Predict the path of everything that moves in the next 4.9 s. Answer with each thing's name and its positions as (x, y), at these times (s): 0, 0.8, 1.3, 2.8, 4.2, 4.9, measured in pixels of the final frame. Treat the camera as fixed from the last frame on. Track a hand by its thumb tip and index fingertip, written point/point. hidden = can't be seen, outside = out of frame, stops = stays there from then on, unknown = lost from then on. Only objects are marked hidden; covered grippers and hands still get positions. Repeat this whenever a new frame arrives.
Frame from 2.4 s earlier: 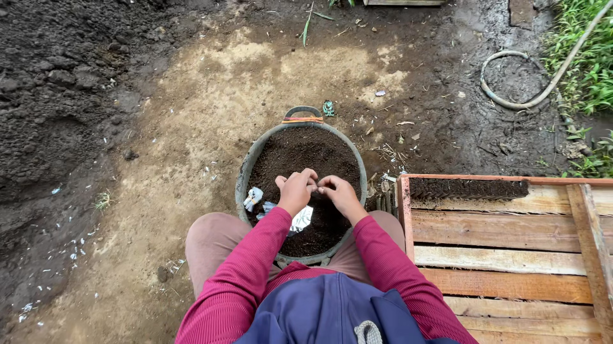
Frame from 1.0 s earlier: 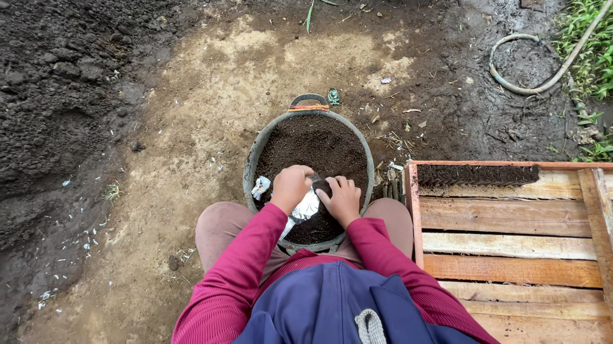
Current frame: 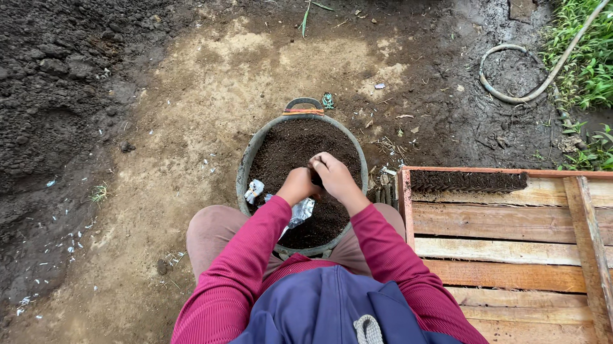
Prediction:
small plastic seedling bag: (315, 178) (431, 181) (531, 187) hidden hidden hidden
small plastic seedling bag: hidden hidden hidden (308, 194) (310, 176) (320, 167)
left hand: (322, 191)/(318, 191) (414, 198)/(414, 191) (449, 206)/(457, 196) (305, 191)/(307, 183) (310, 178)/(314, 173) (321, 183)/(319, 182)
right hand: (314, 161)/(308, 161) (429, 188)/(430, 172) (539, 180)/(540, 176) (308, 196)/(310, 187) (320, 170)/(322, 164) (317, 143)/(315, 156)

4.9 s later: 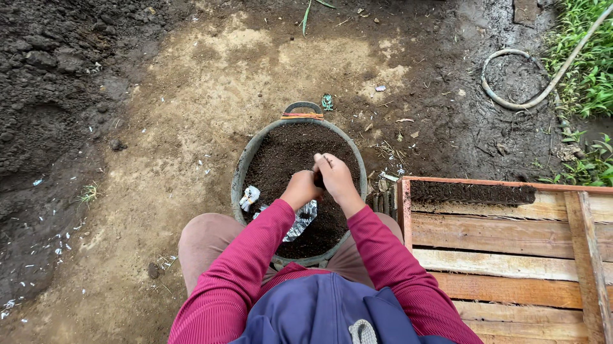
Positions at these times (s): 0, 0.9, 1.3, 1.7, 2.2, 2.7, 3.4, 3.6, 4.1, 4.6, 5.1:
small plastic seedling bag: (318, 180) (457, 187) (551, 196) hidden hidden hidden hidden hidden hidden hidden hidden
small plastic seedling bag: hidden hidden hidden hidden (307, 177) (315, 183) (285, 188) (293, 177) (311, 182) (309, 177) (347, 194)
left hand: (319, 195)/(316, 193) (400, 205)/(402, 200) (449, 224)/(459, 211) (311, 164)/(310, 163) (306, 179)/(304, 168) (313, 176)/(311, 176) (278, 180)/(284, 184) (293, 177)/(293, 174) (311, 187)/(309, 186) (310, 190)/(308, 190) (342, 203)/(343, 194)
right hand: (316, 155)/(313, 169) (449, 191)/(454, 179) (551, 196)/(554, 192) (522, 168)/(519, 175) (309, 174)/(311, 170) (319, 176)/(315, 173) (311, 170)/(291, 165) (291, 177)/(294, 164) (318, 145)/(318, 153) (314, 169)/(304, 163) (346, 200)/(347, 187)

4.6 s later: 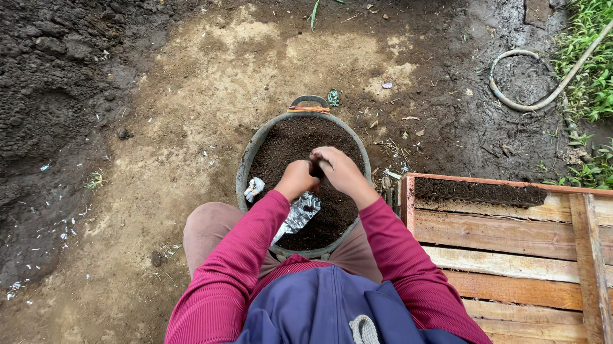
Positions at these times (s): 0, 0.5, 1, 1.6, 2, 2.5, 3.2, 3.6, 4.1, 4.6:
small plastic seedling bag: (315, 170) (352, 189) (575, 198) hidden hidden hidden hidden hidden hidden hidden
small plastic seedling bag: hidden hidden hidden hidden (302, 197) (310, 195) (309, 195) (301, 184) (322, 186) (320, 182)
left hand: (316, 184)/(314, 183) (347, 197)/(348, 189) (494, 235)/(504, 219) (337, 175)/(342, 169) (304, 201)/(298, 192) (311, 194)/(309, 180) (301, 191)/(299, 196) (296, 179)/(302, 177) (322, 194)/(319, 193) (322, 196)/(322, 196)
right hand: (321, 162)/(311, 156) (352, 194)/(353, 182) (578, 200)/(581, 198) (516, 178)/(522, 174) (305, 197)/(311, 192) (311, 190)/(310, 187) (318, 201)/(318, 195) (319, 182)/(320, 174) (327, 154)/(329, 156) (319, 165)/(315, 165)

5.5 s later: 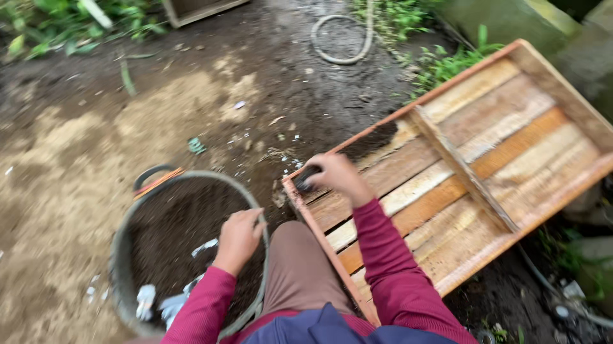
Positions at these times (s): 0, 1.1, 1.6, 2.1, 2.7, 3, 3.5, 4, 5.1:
small plastic seedling bag: hidden (207, 250) (201, 249) (189, 258) (174, 256) (194, 256) (189, 252) (183, 260) (182, 264)
left hand: (263, 223)/(262, 211) (205, 252)/(190, 247) (193, 245)/(190, 244) (188, 268)/(182, 261) (171, 260)/(173, 253) (191, 260)/(192, 252) (204, 262)/(199, 261) (179, 266)/(180, 248) (197, 265)/(193, 260)
right hand: (306, 184)/(306, 168) (220, 225)/(214, 225) (199, 243)/(196, 238) (196, 253)/(195, 250) (183, 258)/(181, 240) (193, 235)/(195, 234) (168, 225)/(174, 245) (199, 260)/(192, 256) (193, 256)/(191, 247)

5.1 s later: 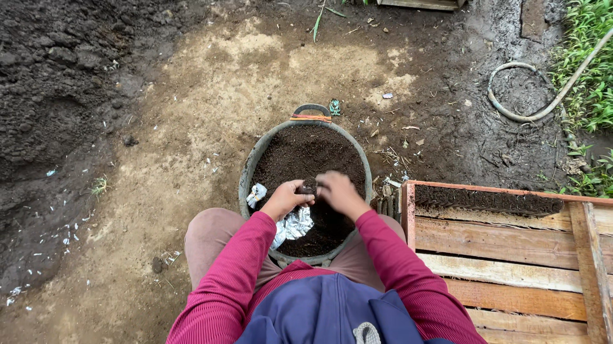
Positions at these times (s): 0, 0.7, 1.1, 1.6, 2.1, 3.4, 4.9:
small plastic seedling bag: (306, 189) (315, 183) (392, 193) (587, 211) hidden hidden hidden
small plastic seedling bag: hidden hidden hidden hidden hidden (309, 197) (316, 184)
left hand: (317, 198)/(315, 192) (326, 195)/(325, 181) (387, 207)/(391, 197) (495, 236)/(503, 225) (324, 184)/(325, 180) (306, 187)/(308, 178) (314, 183)/(317, 180)
right hand: (315, 189)/(315, 182) (321, 170)/(311, 159) (394, 198)/(395, 186) (591, 213)/(594, 212) (562, 192)/(567, 198) (311, 189)/(309, 184) (325, 158)/(325, 162)

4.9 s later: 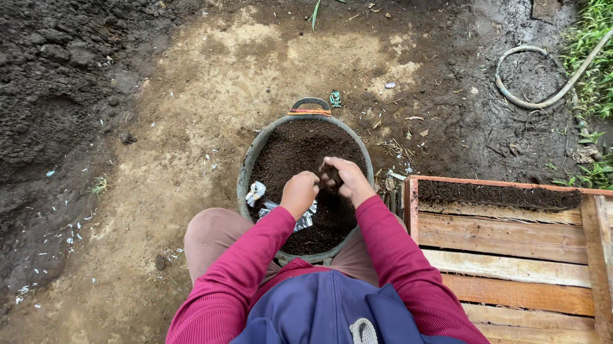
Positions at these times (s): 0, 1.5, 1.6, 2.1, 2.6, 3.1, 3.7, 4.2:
small plastic seedling bag: (316, 186) outside outside hidden hidden hidden hidden hidden
small plastic seedling bag: hidden hidden hidden hidden (309, 200) (316, 193) (303, 191) (323, 196)
left hand: (315, 186)/(317, 182) (514, 239)/(517, 230) (514, 241)/(521, 231) (364, 180)/(374, 176) (309, 198)/(307, 192) (319, 186)/(314, 187) (303, 187)/(307, 187) (321, 199)/(322, 197)
right hand: (325, 160)/(325, 164) outside outside (582, 188)/(600, 194) (313, 200)/(314, 191) (323, 190)/(320, 184) (328, 191)/(326, 180) (327, 169)/(330, 168)

